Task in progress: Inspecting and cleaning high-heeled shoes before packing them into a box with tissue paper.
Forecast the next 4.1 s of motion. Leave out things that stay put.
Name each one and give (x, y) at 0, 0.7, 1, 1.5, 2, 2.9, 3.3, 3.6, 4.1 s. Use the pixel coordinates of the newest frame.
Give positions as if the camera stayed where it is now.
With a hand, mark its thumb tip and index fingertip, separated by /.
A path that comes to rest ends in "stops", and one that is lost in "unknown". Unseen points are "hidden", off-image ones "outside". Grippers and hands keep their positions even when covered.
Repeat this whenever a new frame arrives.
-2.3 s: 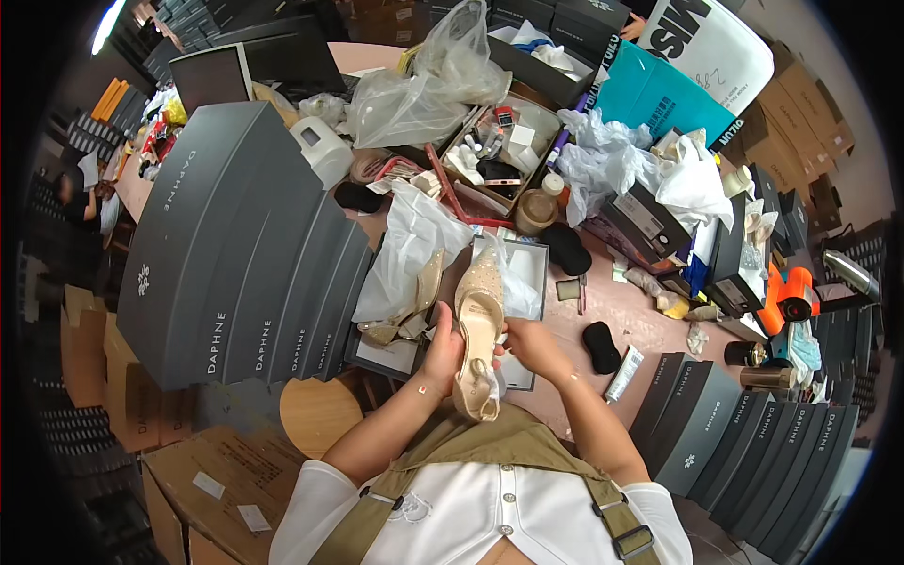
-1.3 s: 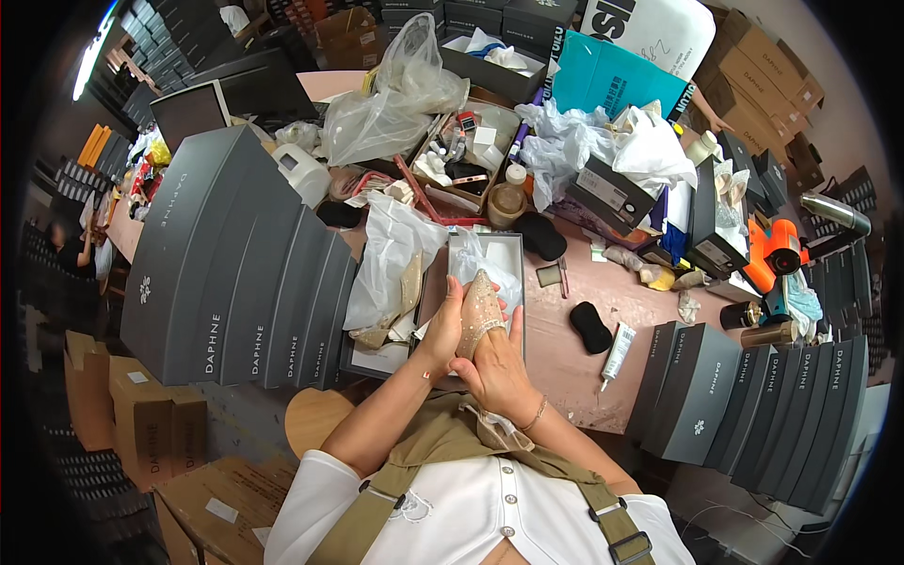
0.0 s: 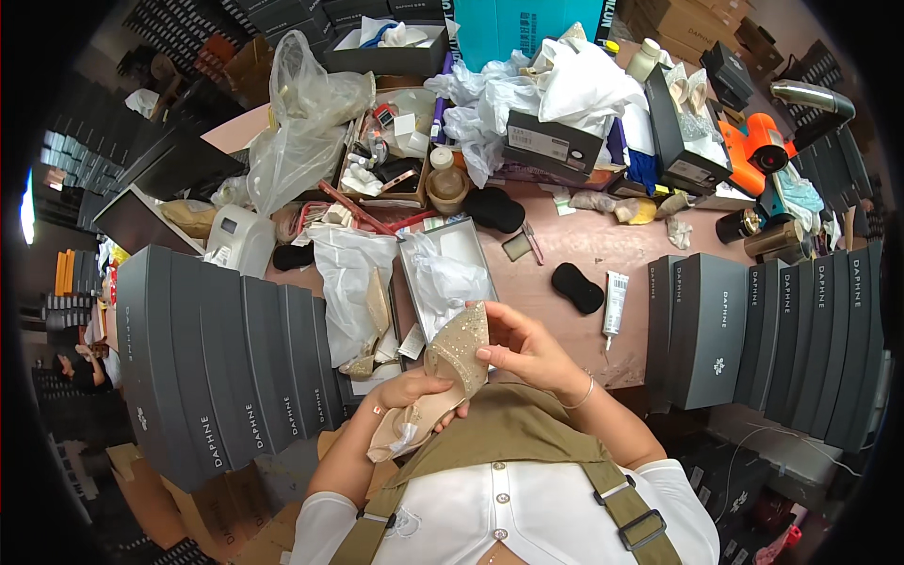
gold glitter high-heeled shoe: (441, 374) (454, 399) (450, 404) (440, 391) (448, 355) (483, 278) (472, 293) (459, 292) (473, 298)
gold glitter high-heeled shoe: (376, 319) (376, 319) (376, 319) (376, 319) (376, 319) (384, 316) (381, 335) (387, 332) (407, 317)
left hand: (450, 380)/(469, 386) (457, 403)/(469, 394) (454, 406)/(465, 393) (427, 399)/(435, 370) (421, 367)/(423, 337) (376, 358)/(376, 353) (383, 357)/(374, 347) (400, 357)/(400, 351) (417, 357)/(413, 339)
right hand: (479, 356)/(468, 308) (503, 386)/(486, 346) (498, 401)/(484, 360) (487, 388)/(476, 352) (485, 347)/(480, 304) (488, 317)/(474, 299) (483, 331)/(471, 315) (475, 331)/(472, 313) (492, 338)/(489, 315)

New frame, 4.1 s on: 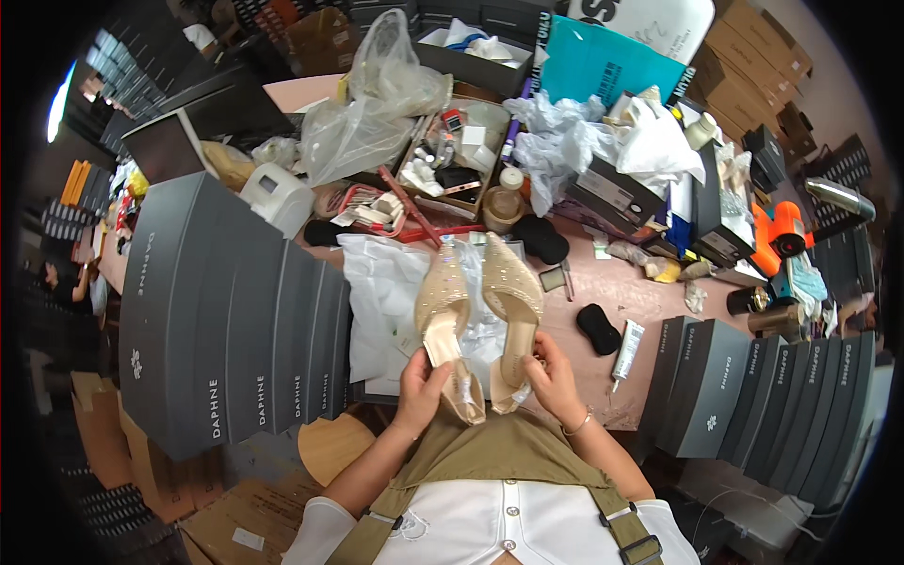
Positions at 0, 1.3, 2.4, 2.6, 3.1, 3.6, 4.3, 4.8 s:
gold glitter high-heeled shoe: (514, 318) (511, 326) (515, 338) (519, 340) stops
gold glitter high-heeled shoe: (445, 322) (454, 323) (476, 298) stops
left hand: (449, 363)/(446, 345) (449, 364)/(437, 349) (506, 333)/(516, 303) (514, 331)/(519, 305) (518, 327)/(521, 306) (518, 323)/(521, 308) (530, 357)/(516, 318) (528, 355)/(519, 332)
right hand: (525, 358)/(525, 336) (520, 368)/(516, 349) (547, 296)/(526, 291) (550, 298)/(530, 294) (551, 299)/(533, 296) (552, 300)/(534, 299) (566, 298)/(545, 294) (553, 350)/(550, 324)

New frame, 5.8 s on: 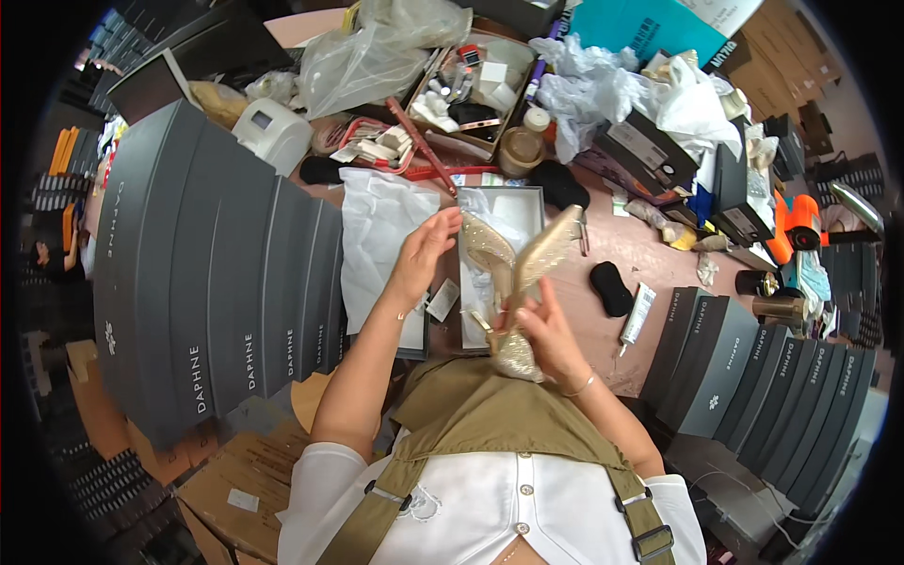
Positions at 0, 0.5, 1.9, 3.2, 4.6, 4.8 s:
gold glitter high-heeled shoe: (533, 275) (515, 323) (526, 315) (528, 323) stops
glue tube: (637, 315) (637, 315) (640, 210) (642, 357) stops
left hand: (440, 220)/(457, 211) (534, 275)/(561, 240) (553, 221)/(572, 240) (545, 240)/(553, 272) (547, 238)/(557, 272) unknown
right hand: (517, 314)/(535, 270) (570, 326)/(577, 293) (639, 214)/(640, 188) (618, 383)/(640, 330) (610, 371)/(637, 328) (612, 370)/(638, 329)

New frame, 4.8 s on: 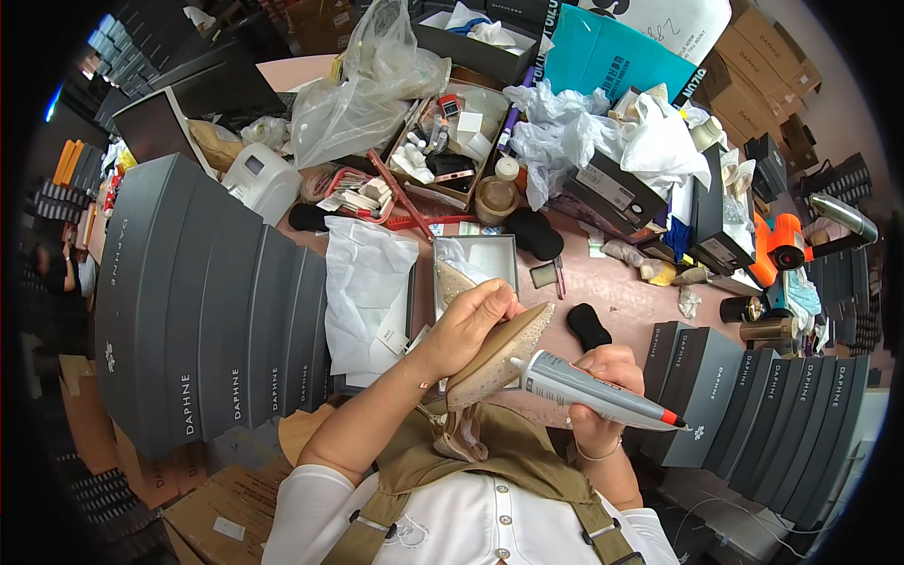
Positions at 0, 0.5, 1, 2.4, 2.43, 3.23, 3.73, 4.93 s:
gold glitter high-heeled shoe: (489, 367) (488, 367) (487, 359) (501, 361) (501, 361) (506, 361) stops
glue tube: (599, 394) (606, 380) (627, 301) (584, 281) stops
right hand: (565, 409)/(594, 369) (595, 397)/(604, 350) (650, 297)/(627, 287) (595, 278)/(569, 272) stops

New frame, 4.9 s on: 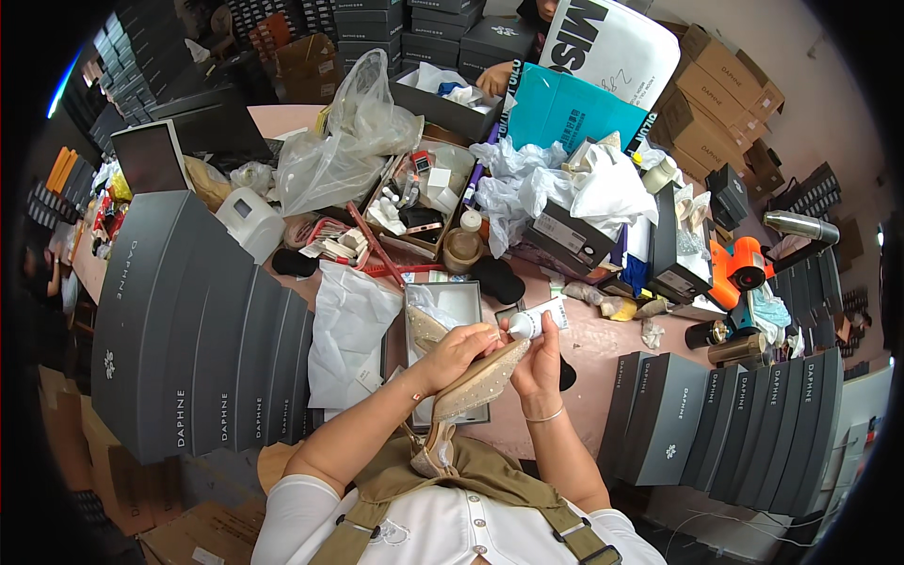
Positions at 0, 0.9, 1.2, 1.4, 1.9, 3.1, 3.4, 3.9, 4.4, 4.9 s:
gold glitter high-heeled shoe: (473, 388) (451, 382) (443, 373) (451, 367) (461, 355) (455, 374) (473, 381) (471, 391) (465, 397) (463, 395)
glue tube: (535, 321) (598, 334) (589, 375) stops
left hand: (493, 329)/(495, 353) (464, 317)/(471, 337) (454, 312)/(463, 328) (456, 308)/(466, 323) (467, 303)/(472, 320) (472, 329)/(475, 333) (491, 339)/(497, 343) (490, 345)/(500, 347) stops
right hand: (551, 315)/(522, 313) (582, 337)/(580, 336) (603, 349)/(613, 348) (631, 294)/(635, 291) (622, 299)/(626, 303) (554, 336)/(544, 328) (546, 356)/(533, 344) (522, 378)/(515, 361) (508, 377)/(502, 362) (505, 374)/(499, 358)

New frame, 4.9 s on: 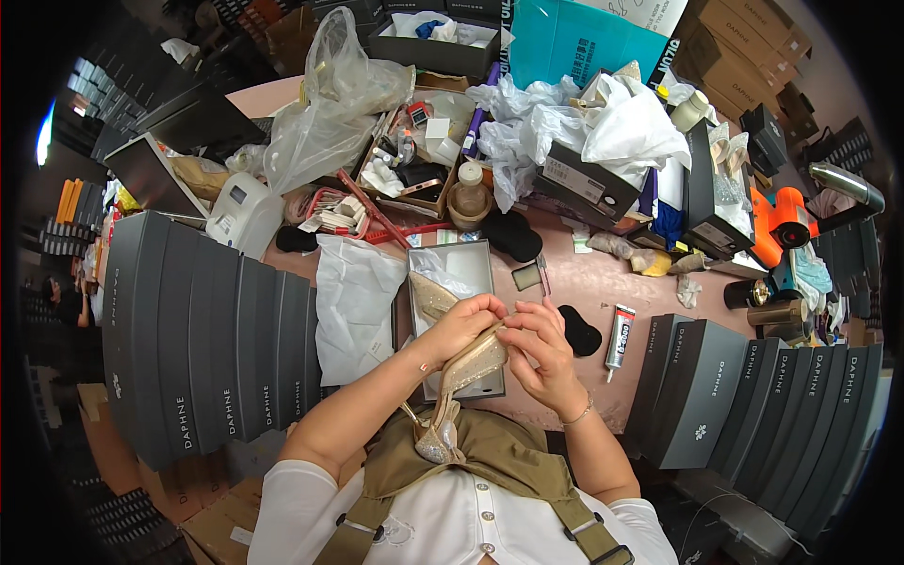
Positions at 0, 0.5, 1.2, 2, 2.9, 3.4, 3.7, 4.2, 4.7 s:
gold glitter high-heeled shoe: (466, 374) (468, 371) (466, 377) (466, 378) (436, 326) (485, 385) (485, 384) (356, 326) (339, 320)
gold glitter high-heeled shoe: (431, 297) (431, 297) (431, 297) (431, 297) (431, 297) (431, 297) (431, 297) (431, 297) (457, 319)
left hand: (494, 316)/(506, 317) (492, 315)/(504, 315) (480, 320)/(497, 318) (484, 320)/(503, 316) (401, 269)/(423, 257) (465, 390)/(470, 353) (469, 400)/(473, 363) (356, 335)/(369, 339) (371, 348)/(370, 331)
right hand: (512, 351)/(502, 335) (515, 349)/(508, 327) (490, 366)/(518, 297) unknown

